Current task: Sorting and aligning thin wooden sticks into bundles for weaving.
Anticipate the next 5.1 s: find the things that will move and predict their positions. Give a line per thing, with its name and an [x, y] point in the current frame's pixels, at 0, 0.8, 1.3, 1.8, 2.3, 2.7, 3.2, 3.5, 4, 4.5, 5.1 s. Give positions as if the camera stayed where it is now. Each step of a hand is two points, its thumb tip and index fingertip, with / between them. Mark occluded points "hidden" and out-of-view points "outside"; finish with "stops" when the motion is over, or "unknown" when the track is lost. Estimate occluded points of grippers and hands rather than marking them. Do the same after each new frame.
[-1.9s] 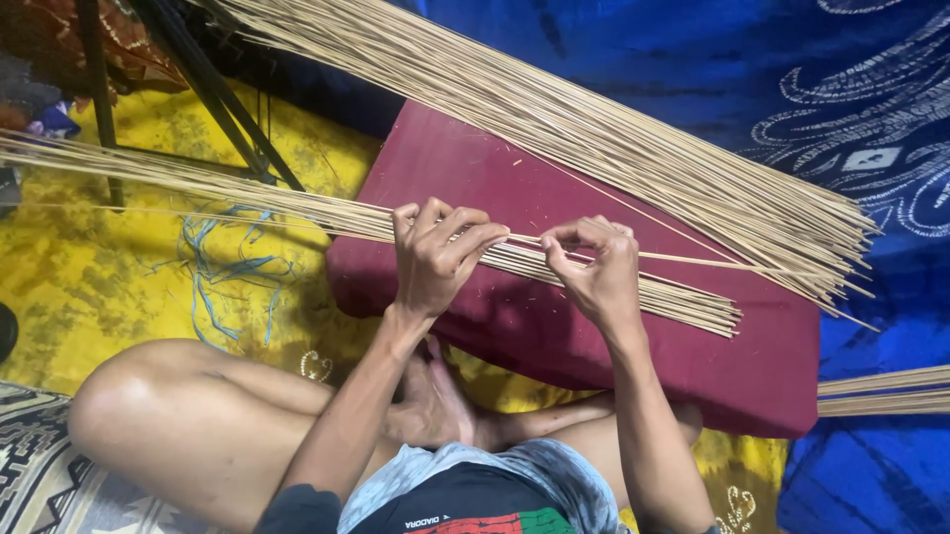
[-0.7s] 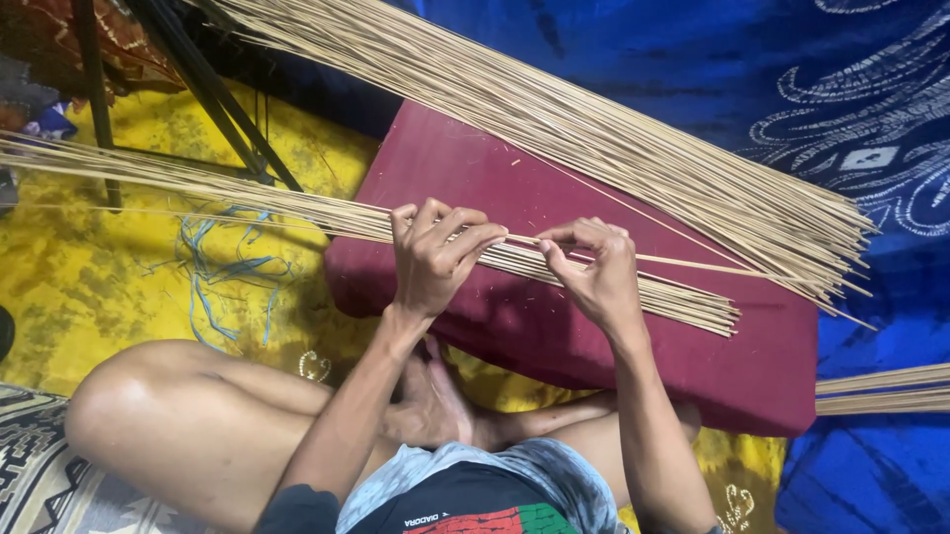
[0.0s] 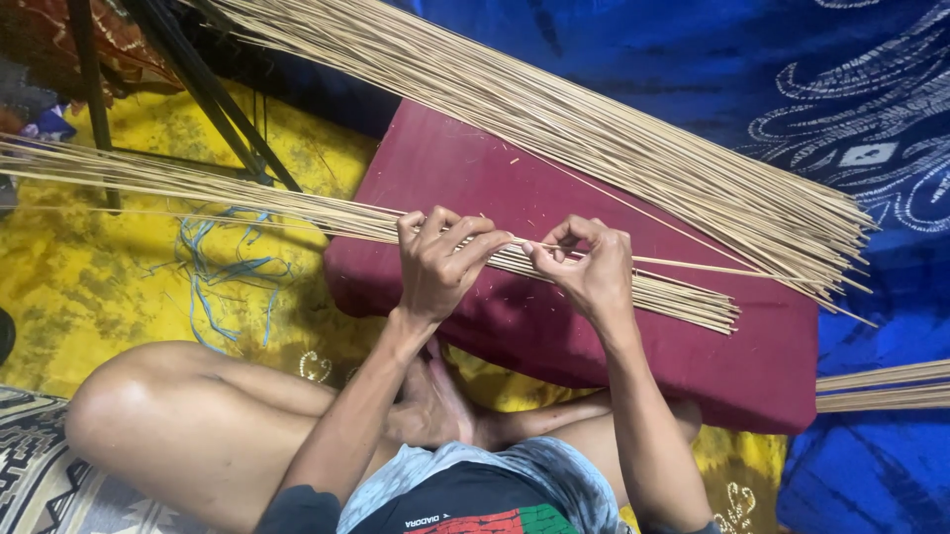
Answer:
single thin wooden stick: [430, 230] [430, 220] [429, 219] [432, 223] [432, 222] [438, 222] [450, 224] [444, 224] [451, 225] [440, 221] [438, 225]
left hand: [507, 239]/[505, 239] [495, 228]/[495, 226] [492, 226]/[494, 225] [503, 235]/[512, 235] [498, 229]/[511, 227] stops
right hand: [531, 252]/[543, 252] [535, 244]/[527, 235] [539, 244]/[526, 247] [531, 242]/[536, 218] [532, 242]/[533, 224] [521, 245]/[519, 232] [527, 237]/[523, 234] [520, 239]/[523, 222] [524, 238]/[524, 237] [521, 239]/[524, 230] [525, 238]/[531, 235]

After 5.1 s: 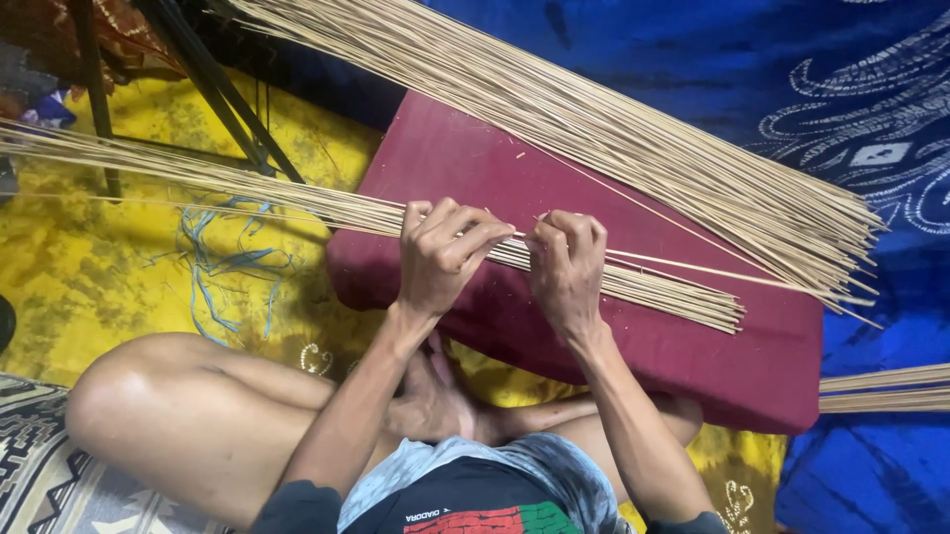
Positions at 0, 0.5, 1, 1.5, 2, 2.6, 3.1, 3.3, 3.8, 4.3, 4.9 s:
single thin wooden stick: [442, 221] [444, 216] [450, 220] [443, 221] [436, 214] [426, 219] [422, 212] [424, 215] [424, 216] [426, 212] [411, 208]
left hand: [503, 226]/[506, 234] [499, 222]/[503, 217] [499, 225]/[502, 228] [498, 225]/[500, 227] [491, 221]/[492, 220] [493, 217]/[492, 228] [487, 213]/[487, 217] [487, 216]/[489, 219] [490, 216]/[489, 222] [491, 220]/[489, 218] [493, 223]/[490, 225]

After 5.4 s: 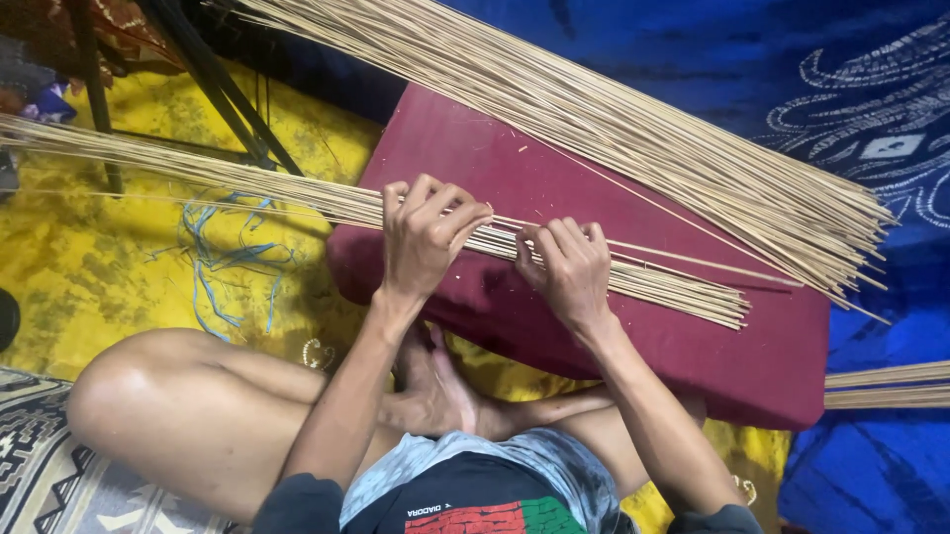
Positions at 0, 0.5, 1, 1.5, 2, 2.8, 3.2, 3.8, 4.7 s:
single thin wooden stick: [416, 202] [425, 204] [433, 204] [417, 206] [434, 205] [464, 202] [452, 205] [438, 206] hidden
small bundle of thin wooden sticks: [373, 209] [373, 209] [373, 209] [373, 209] [373, 209] [373, 209] [373, 209] [373, 209] [421, 223]
left hand: [488, 214]/[483, 214] [487, 215]/[485, 212] [489, 221]/[487, 214] [451, 221]/[453, 214] [384, 195]/[386, 192] [374, 186]/[372, 188] [378, 189]/[379, 191] [366, 195]/[367, 192] [486, 263]/[497, 237]
right hand: [525, 239]/[529, 238] [531, 232]/[530, 226] [539, 234]/[543, 231] [549, 243]/[549, 238] [632, 261]/[636, 265] [644, 234]/[642, 236] [655, 237]/[650, 241] [610, 244]/[608, 237] [757, 275]/[767, 263]

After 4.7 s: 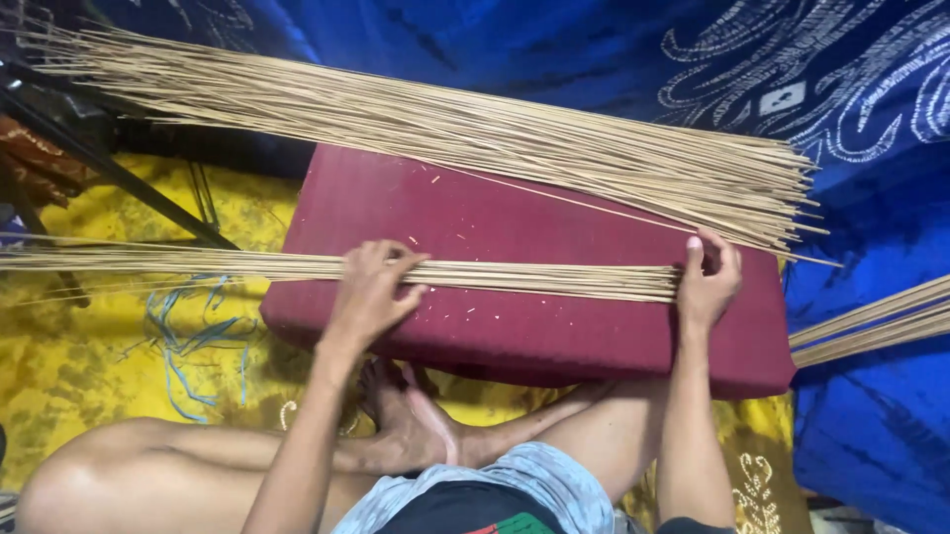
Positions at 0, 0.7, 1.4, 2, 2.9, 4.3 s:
small bundle of thin wooden sticks: [338, 267] [359, 263] [346, 261] [338, 259] [334, 257] [316, 256]
left hand: [421, 290]/[426, 263] [493, 288]/[495, 267] [516, 309]/[517, 264] [355, 273]/[341, 226] [335, 247]/[313, 201] [447, 273]/[452, 244]
right hand: [692, 246]/[698, 233] [598, 270]/[612, 257] [607, 263]/[612, 254] [559, 258]/[556, 231] [557, 259]/[554, 233] [515, 270]/[526, 260]

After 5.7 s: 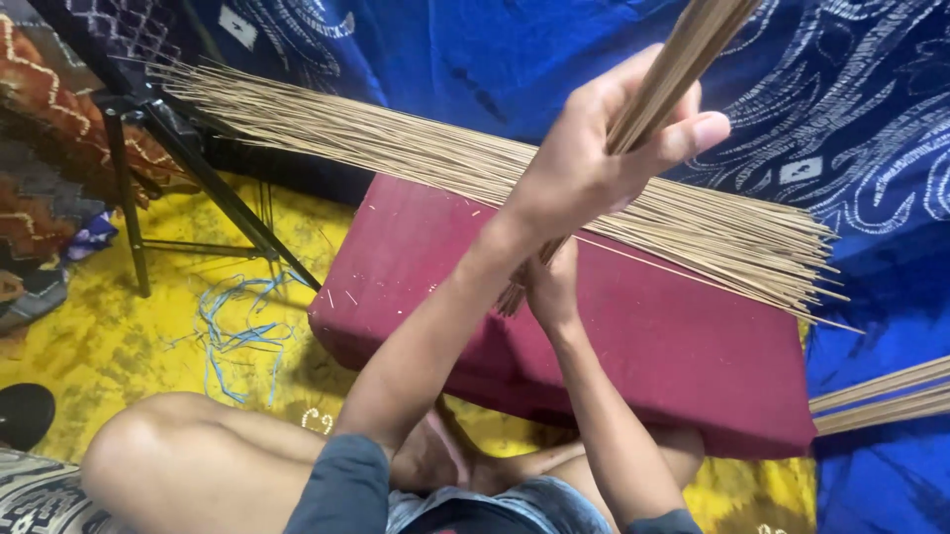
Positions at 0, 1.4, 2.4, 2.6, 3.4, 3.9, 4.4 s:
small bundle of thin wooden sticks: [653, 96] [601, 164] [315, 246] [325, 264] [384, 287] stops
left hand: [715, 134]/[677, 148] [614, 176]/[578, 220] [305, 204]/[321, 245] [215, 219]/[242, 237] [494, 314]/[493, 298] [505, 259]/[504, 253] [525, 198]/[541, 167]
right hand: [522, 270]/[537, 287] [501, 288]/[500, 272] [612, 282]/[627, 303] [624, 333]/[653, 331] [627, 319]/[651, 326] [625, 283]/[630, 287] [616, 243]/[618, 228]

